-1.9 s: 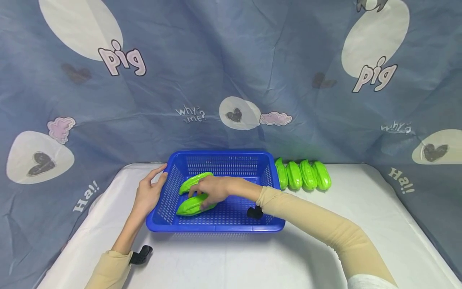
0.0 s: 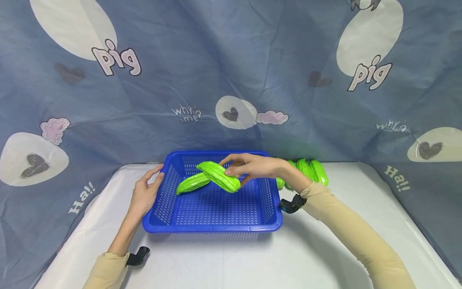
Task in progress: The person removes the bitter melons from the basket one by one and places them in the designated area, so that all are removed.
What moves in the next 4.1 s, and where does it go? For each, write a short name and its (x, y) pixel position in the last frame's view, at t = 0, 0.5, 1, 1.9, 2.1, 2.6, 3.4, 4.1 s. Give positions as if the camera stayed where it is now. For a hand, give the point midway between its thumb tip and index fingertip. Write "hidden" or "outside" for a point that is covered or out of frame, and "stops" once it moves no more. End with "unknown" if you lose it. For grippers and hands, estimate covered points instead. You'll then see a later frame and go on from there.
green bitter melon: (219, 177) (235, 171) (254, 164) (281, 162) (287, 162) (299, 160) (324, 162) (335, 168)
right hand: (218, 169) (234, 165) (254, 159) (283, 158) (287, 158) (299, 158) (327, 160) (337, 166)

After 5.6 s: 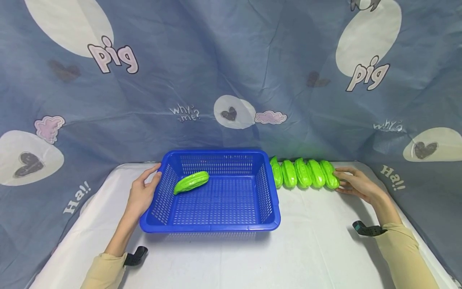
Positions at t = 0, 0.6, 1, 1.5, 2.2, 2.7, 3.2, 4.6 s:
right hand: (330, 171) (330, 171) (329, 172) (328, 171) (331, 165) (320, 157) (296, 155) (228, 163)

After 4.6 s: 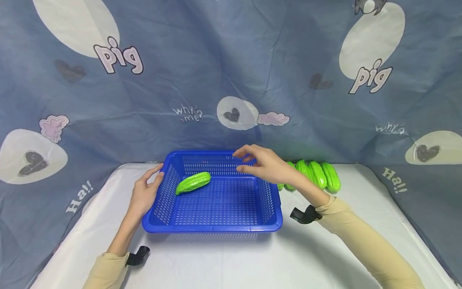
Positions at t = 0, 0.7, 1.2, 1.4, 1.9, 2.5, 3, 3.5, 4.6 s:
right hand: (231, 163) (208, 169) (199, 172) (196, 174) (193, 180) (188, 184) stops

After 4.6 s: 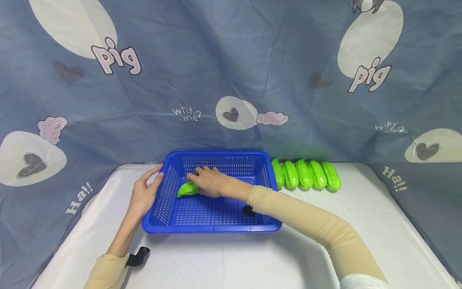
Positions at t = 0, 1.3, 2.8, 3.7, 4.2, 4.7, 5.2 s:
green bitter melon: (194, 188) (212, 170) (267, 163) (300, 166) (320, 164) (334, 164) (347, 170)
right hand: (188, 187) (208, 169) (265, 158) (298, 163) (321, 161) (335, 161) (346, 167)

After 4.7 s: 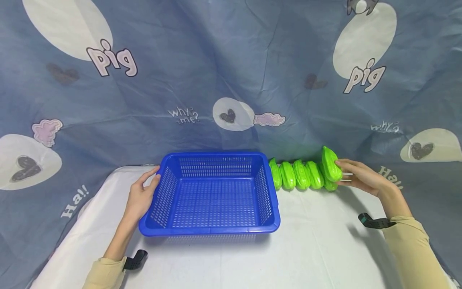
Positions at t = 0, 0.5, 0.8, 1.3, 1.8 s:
green bitter melon: (331, 165) (344, 170) (344, 173) (343, 177) (342, 177)
right hand: (332, 162) (343, 167) (343, 171) stops

